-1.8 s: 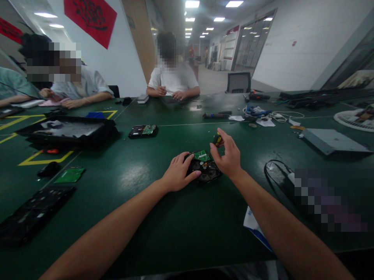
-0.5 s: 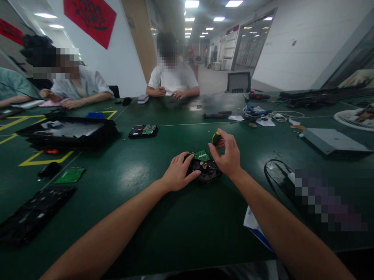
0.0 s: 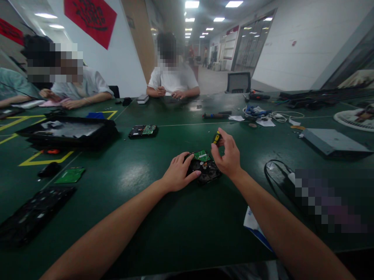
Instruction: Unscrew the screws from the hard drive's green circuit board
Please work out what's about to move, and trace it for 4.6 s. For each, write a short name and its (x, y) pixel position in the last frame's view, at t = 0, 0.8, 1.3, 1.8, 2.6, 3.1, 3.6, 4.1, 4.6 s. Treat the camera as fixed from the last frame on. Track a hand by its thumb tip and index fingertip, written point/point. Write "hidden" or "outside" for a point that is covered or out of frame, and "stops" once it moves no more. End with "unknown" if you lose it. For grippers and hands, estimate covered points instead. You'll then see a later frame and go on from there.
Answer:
left hand: (199, 172)/(196, 154) (199, 172)/(196, 154) (199, 172)/(196, 154) (199, 172)/(195, 155) (198, 167)/(194, 155) (198, 169)/(194, 153) (201, 171)/(194, 153) (206, 185)/(205, 160) (206, 184)/(205, 159)

